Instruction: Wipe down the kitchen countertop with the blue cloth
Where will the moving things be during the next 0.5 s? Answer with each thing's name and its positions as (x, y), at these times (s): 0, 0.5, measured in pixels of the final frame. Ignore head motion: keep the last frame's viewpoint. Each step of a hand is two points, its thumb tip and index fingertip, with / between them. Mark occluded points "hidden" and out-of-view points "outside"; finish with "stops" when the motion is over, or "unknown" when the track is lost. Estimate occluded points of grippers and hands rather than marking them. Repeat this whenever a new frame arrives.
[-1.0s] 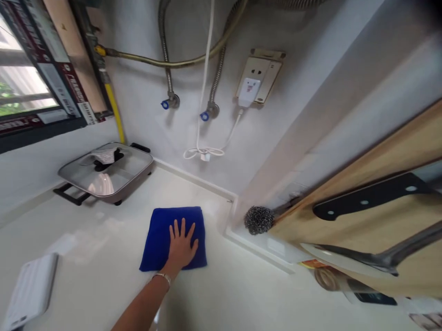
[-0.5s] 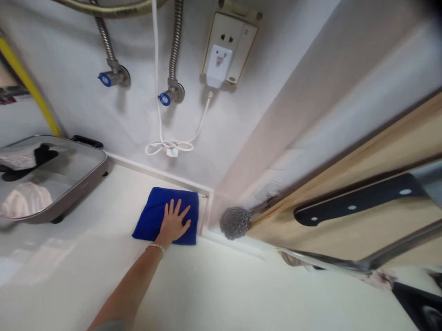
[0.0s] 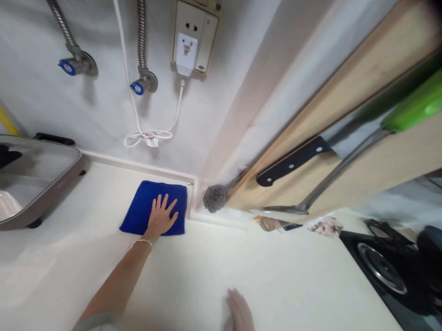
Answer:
blue cloth: (156, 209) (165, 258)
left hand: (176, 213)/(176, 200) (189, 261)/(188, 241)

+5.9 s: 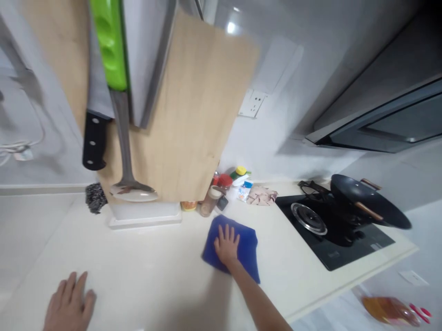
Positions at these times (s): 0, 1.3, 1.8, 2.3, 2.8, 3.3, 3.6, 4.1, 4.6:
blue cloth: (232, 247) (191, 327) (250, 298) outside outside outside (190, 325) outside outside
right hand: (218, 241)/(221, 227) (176, 330)/(173, 301) (237, 293)/(239, 274) (173, 330)/(181, 301) outside/(76, 328) outside/(124, 316) (194, 319)/(202, 294) outside outside

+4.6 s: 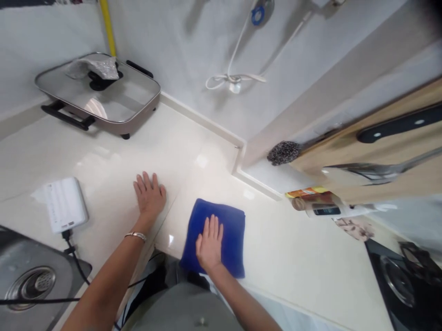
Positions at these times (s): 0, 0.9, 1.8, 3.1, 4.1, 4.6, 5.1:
blue cloth: (215, 238) (180, 214) (182, 202) (213, 147) (265, 228) (263, 221) (258, 219)
left hand: (163, 187)/(155, 174) (151, 188)/(151, 176) (150, 187)/(151, 174) (150, 186)/(150, 172) (151, 184)/(150, 168) unknown
right hand: (199, 235)/(207, 218) (158, 237)/(151, 221) (159, 216)/(156, 201) (198, 146)/(196, 138) (253, 233)/(252, 219) (243, 228)/(240, 214) (247, 199)/(251, 192)

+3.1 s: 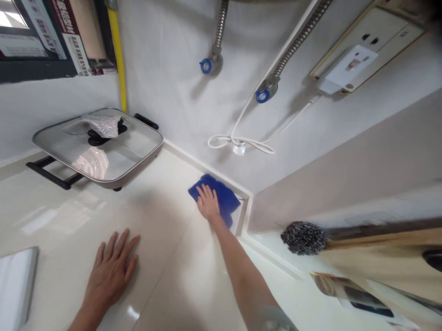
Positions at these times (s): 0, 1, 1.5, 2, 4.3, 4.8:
blue cloth: (215, 200) outside (285, 329) (276, 317) (319, 323) outside
right hand: (199, 198)/(197, 188) outside/(267, 316) outside/(250, 312) (258, 279)/(263, 266) (301, 286)/(306, 274) (267, 302)/(273, 284)

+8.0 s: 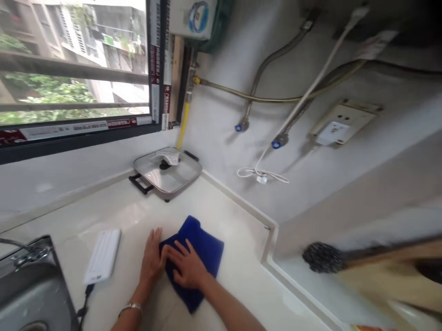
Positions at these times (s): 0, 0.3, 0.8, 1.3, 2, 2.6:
blue cloth: (193, 259) (229, 314) outside outside outside outside
left hand: (163, 247)/(159, 230) (169, 244)/(168, 230) (196, 257)/(195, 244) outside outside (254, 291)/(251, 273)
right hand: (172, 275)/(165, 253) outside/(201, 307) outside outside outside outside

